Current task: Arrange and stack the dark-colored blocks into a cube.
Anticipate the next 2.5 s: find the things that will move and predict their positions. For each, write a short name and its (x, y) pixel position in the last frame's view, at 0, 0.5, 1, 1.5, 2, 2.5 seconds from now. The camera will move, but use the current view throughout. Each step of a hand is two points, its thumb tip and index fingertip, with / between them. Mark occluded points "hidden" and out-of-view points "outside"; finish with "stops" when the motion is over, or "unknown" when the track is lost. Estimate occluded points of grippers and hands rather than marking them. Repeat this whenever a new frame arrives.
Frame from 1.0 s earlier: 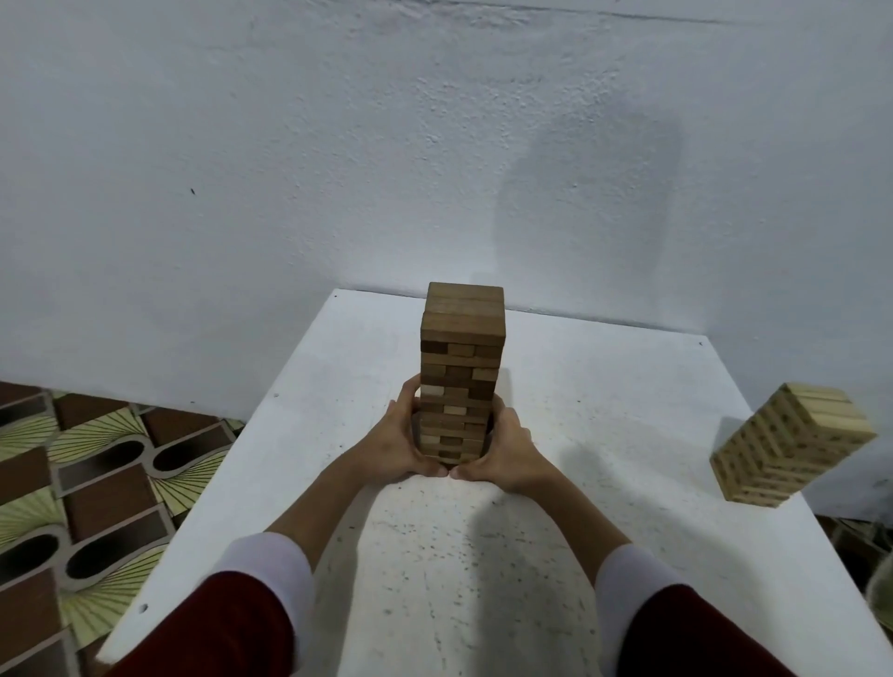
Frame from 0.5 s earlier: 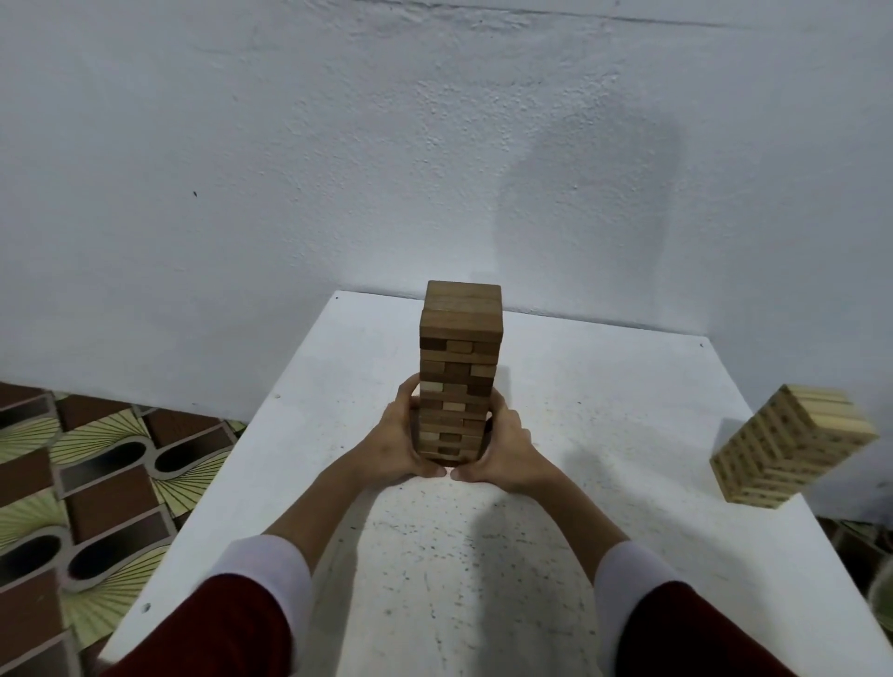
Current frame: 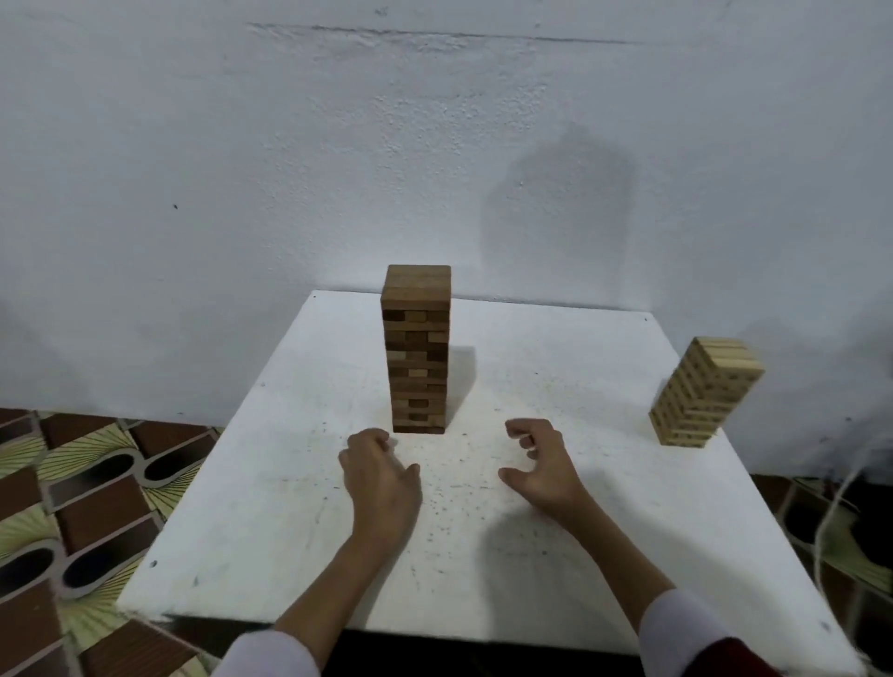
small light wooden block tower: (703, 394) (703, 394) (703, 393) (706, 393) (617, 385) (542, 376)
left hand: (415, 467)/(393, 437) (622, 482)/(598, 433) (686, 452)/(663, 393) (703, 442)/(677, 389) (600, 444)/(594, 388) (536, 435)/(532, 380)
right hand: (498, 472)/(504, 427) (707, 477)/(712, 459) (689, 455)/(696, 393) (684, 453)/(681, 395) (607, 442)/(604, 386) (533, 433)/(537, 375)

